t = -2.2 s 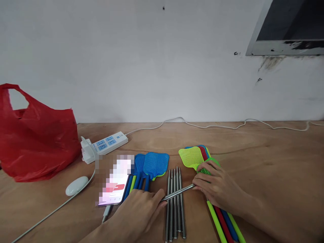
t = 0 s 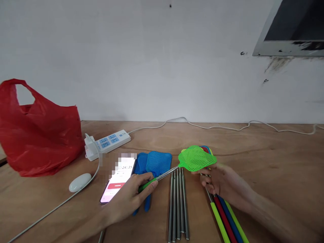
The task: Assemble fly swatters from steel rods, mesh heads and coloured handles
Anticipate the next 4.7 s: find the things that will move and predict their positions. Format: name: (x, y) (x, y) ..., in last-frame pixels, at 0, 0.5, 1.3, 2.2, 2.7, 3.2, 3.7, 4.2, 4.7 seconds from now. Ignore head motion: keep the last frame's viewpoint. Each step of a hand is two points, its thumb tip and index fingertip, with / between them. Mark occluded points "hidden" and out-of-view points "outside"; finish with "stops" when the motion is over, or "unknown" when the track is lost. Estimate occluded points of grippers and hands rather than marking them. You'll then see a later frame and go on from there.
green mesh swatter head: (196, 159) (217, 166) (220, 166) (191, 144) (180, 153) (166, 182) (151, 162) (156, 163) (165, 157)
green swatter handle: (147, 185) (166, 188) (167, 190) (147, 177) (149, 178) stops
steel telescopic rod: (168, 173) (181, 180) (183, 182) (220, 202) (227, 203) (235, 219) (231, 212) (231, 200) (229, 203)
left hand: (159, 181)/(149, 195) (169, 192)/(167, 196) (166, 192)/(163, 195) (150, 173)/(141, 185) (147, 171)/(146, 173) (148, 173)/(163, 169) (145, 156)/(141, 168) (156, 148)/(149, 160) (169, 174)/(173, 165)
right hand: (203, 164)/(199, 168) (190, 172)/(183, 177) (190, 174)/(180, 180) (195, 160)/(202, 177) (195, 169)/(200, 185) (193, 194)/(210, 210) (193, 191)/(215, 203) (194, 171)/(206, 192) (197, 167)/(202, 188)

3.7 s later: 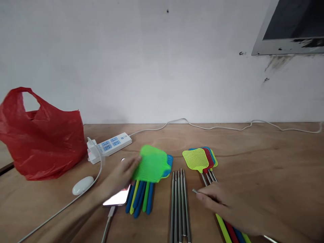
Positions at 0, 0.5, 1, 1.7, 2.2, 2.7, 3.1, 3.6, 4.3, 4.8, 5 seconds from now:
green mesh swatter head: (152, 164) (157, 165) (166, 159) (165, 164) stops
steel telescopic rod: (233, 215) (233, 203) (231, 205) (186, 183) (181, 197) (182, 202) (182, 201) (197, 187) (191, 206) stops
yellow mesh swatter head: (195, 159) (195, 159) (195, 159) (195, 159) (195, 159) (195, 159) (195, 159) (195, 159) (195, 159) (192, 152) (206, 141)
yellow swatter handle: (223, 228) (223, 228) (223, 228) (223, 228) (223, 228) (223, 228) (223, 228) (223, 228) (223, 228) (221, 221) (201, 215)
steel telescopic rod: (205, 180) (205, 180) (205, 180) (205, 180) (205, 180) (205, 180) (205, 180) (205, 180) (205, 180) (209, 188) (204, 175)
left hand: (146, 159)/(142, 170) (157, 150)/(150, 162) (170, 177)/(174, 167) (176, 191)/(176, 196) (171, 205)/(162, 215) (165, 206)/(157, 220) (168, 204)/(159, 217) (179, 200)/(180, 204) (167, 191)/(160, 201) (166, 191)/(162, 200) (166, 185)/(165, 195)
right hand: (194, 193)/(217, 206) (195, 173)/(208, 194) (198, 169)/(204, 190) (201, 173)/(197, 177) (196, 195)/(202, 205) (204, 195)/(205, 203) (208, 197)/(210, 205) (215, 163)/(211, 167) (201, 171)/(207, 179) (198, 171)/(210, 181) (207, 159)/(207, 171)

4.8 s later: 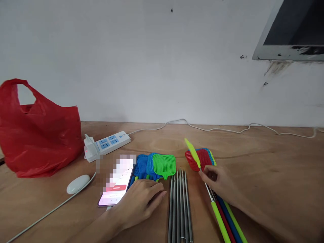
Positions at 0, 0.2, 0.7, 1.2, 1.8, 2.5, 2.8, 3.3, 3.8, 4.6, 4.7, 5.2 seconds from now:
yellow mesh swatter head: (192, 152) (208, 141) (208, 153) (212, 159) (206, 175) (234, 161) (225, 179) (230, 179) (263, 183) (216, 164) (206, 154) (167, 158)
yellow swatter handle: (221, 223) (202, 215) (175, 225) (159, 192) (162, 188) (165, 192) (166, 193) (168, 196) (149, 188) (149, 192) (149, 192) (151, 200)
steel telescopic rod: (208, 189) (204, 175) (191, 193) (181, 177) (180, 183) (179, 180) (181, 194) (188, 193) (206, 181) (202, 209) (209, 205) (208, 187)
left hand: (164, 191)/(159, 201) (164, 185)/(163, 195) (180, 208)/(181, 208) (169, 192)/(168, 197) (162, 192)/(163, 191) (148, 188)/(144, 194) (164, 199)/(162, 206) (169, 199)/(160, 205) (148, 189)/(141, 202) (154, 180)/(140, 197) (155, 178)/(139, 196) (149, 165)/(146, 157)
right hand: (197, 172)/(208, 182) (206, 160)/(206, 172) (196, 183)/(188, 185) (199, 180)/(194, 179) (198, 183)/(191, 173) (208, 174)/(205, 180) (190, 190)/(194, 196) (193, 192)/(197, 193) (218, 181)/(215, 186) (209, 192)/(195, 195) (210, 193)/(196, 192) (202, 190)/(202, 194)

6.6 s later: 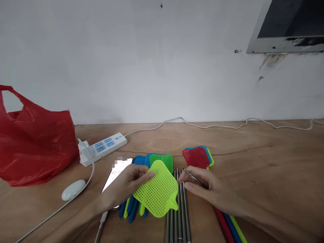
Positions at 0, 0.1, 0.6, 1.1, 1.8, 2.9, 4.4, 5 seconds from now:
yellow mesh swatter head: (156, 188) (162, 193) (167, 167) (159, 164) stops
steel telescopic rod: (200, 184) (194, 186) (209, 194) (207, 191) (185, 182) (176, 199) (179, 206) (177, 184)
left hand: (159, 175)/(153, 188) (163, 177)/(155, 192) (159, 168)/(159, 170) (149, 165)/(152, 164) (161, 181)/(164, 186) (153, 211)/(146, 221) (160, 212)/(152, 221) (169, 205)/(166, 207)
right hand: (183, 183)/(181, 185) (180, 191)/(175, 190) (186, 172)/(178, 173) (194, 160)/(195, 176) (202, 161)/(196, 164) (202, 190)/(209, 203) (204, 200)/(211, 212) (199, 161)/(198, 170)

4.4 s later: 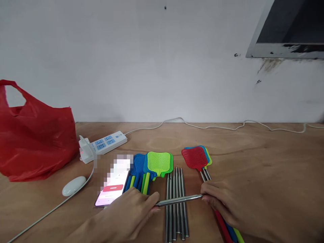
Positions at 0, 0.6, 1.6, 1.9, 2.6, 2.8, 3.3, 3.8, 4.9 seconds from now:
steel telescopic rod: (178, 200) (178, 178) (189, 203) stops
red fly swatter: (194, 158) (194, 158) (194, 158) (193, 157) (192, 148) (197, 146) (203, 147) (208, 144) (203, 157)
left hand: (159, 208)/(151, 216) (168, 200)/(165, 202) (162, 197)/(161, 202) (163, 202)/(160, 207) (162, 198)/(159, 207) (162, 197)/(160, 206) (162, 208)/(167, 207) (163, 205)/(167, 208) (160, 189)/(163, 192)
right hand: (202, 196)/(207, 208) (197, 160)/(196, 169) (194, 166)/(201, 176) (199, 172)/(199, 173) (196, 165)/(195, 168) (197, 164)/(193, 167) (199, 162)/(195, 164) (200, 161)/(197, 163) (199, 188)/(199, 195)

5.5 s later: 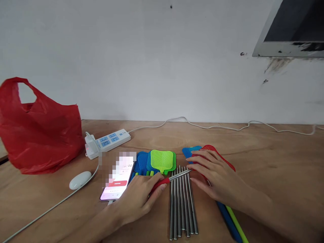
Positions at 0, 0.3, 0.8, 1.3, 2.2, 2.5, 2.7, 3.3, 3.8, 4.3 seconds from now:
red fly swatter: (215, 159) (220, 166) (224, 169) (228, 176) (223, 178) (226, 180) (226, 179) (218, 182) (224, 171) (225, 173)
left hand: (165, 185)/(165, 188) (169, 189)/(166, 193) (170, 193)/(162, 199) (171, 195)/(163, 201) (154, 194)/(146, 200) (152, 194)/(145, 201) (153, 194)/(147, 198) (163, 194)/(153, 199) (171, 195)/(162, 200) (174, 199)/(168, 212)
right hand: (192, 176)/(187, 170) (192, 182)/(196, 184) (205, 187)/(202, 194) (193, 193)/(197, 194) (214, 193)/(205, 166) (218, 160)/(213, 163) (217, 161)/(215, 161) (209, 162)/(210, 163) (193, 192)/(185, 177) (191, 190)/(192, 199)

